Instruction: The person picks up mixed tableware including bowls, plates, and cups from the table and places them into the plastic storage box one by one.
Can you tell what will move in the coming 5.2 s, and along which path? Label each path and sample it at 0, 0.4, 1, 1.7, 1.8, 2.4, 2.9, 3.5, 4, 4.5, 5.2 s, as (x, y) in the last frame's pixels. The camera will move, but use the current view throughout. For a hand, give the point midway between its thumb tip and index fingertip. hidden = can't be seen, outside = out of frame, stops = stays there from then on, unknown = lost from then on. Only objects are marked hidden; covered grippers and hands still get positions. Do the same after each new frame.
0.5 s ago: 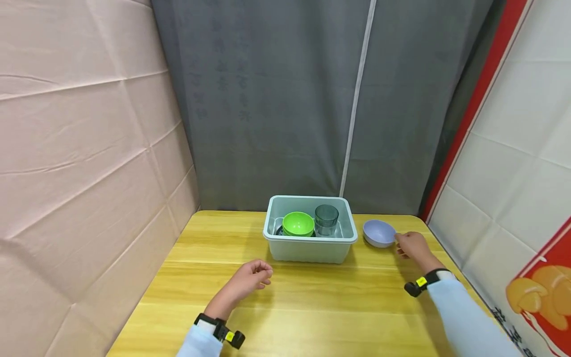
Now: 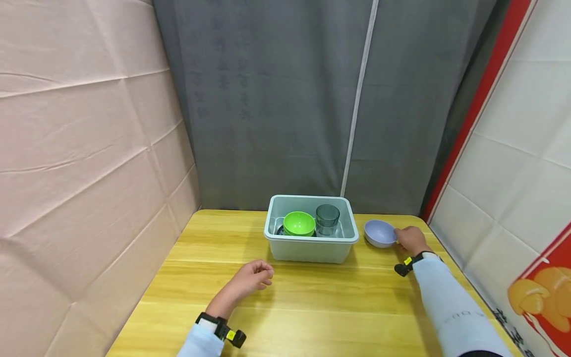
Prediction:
lavender plastic bowl: (380, 234) (380, 234) (386, 239) (376, 258) (373, 262) (346, 277) (322, 284) (314, 283) (311, 284) (304, 280) (293, 236)
left hand: (271, 275) (271, 276) (271, 275) (274, 274) (275, 274) (290, 279) (300, 283) (298, 281) (293, 282) (286, 277) (275, 232)
right hand: (400, 235) (399, 236) (405, 239) (394, 256) (390, 259) (361, 273) (337, 280) (329, 281) (325, 282) (329, 275) (343, 284)

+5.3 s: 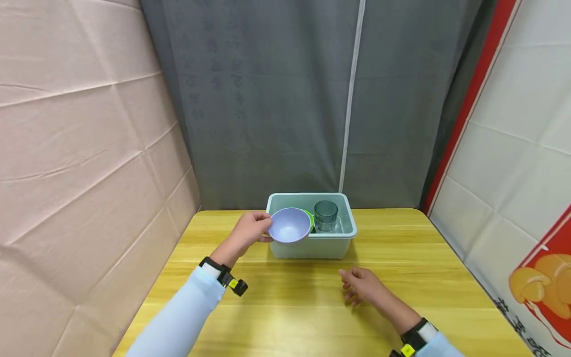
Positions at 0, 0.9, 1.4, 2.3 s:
lavender plastic bowl: (290, 225) (301, 204) (300, 211) (301, 216)
left hand: (273, 224) (285, 204) (283, 212) (284, 215)

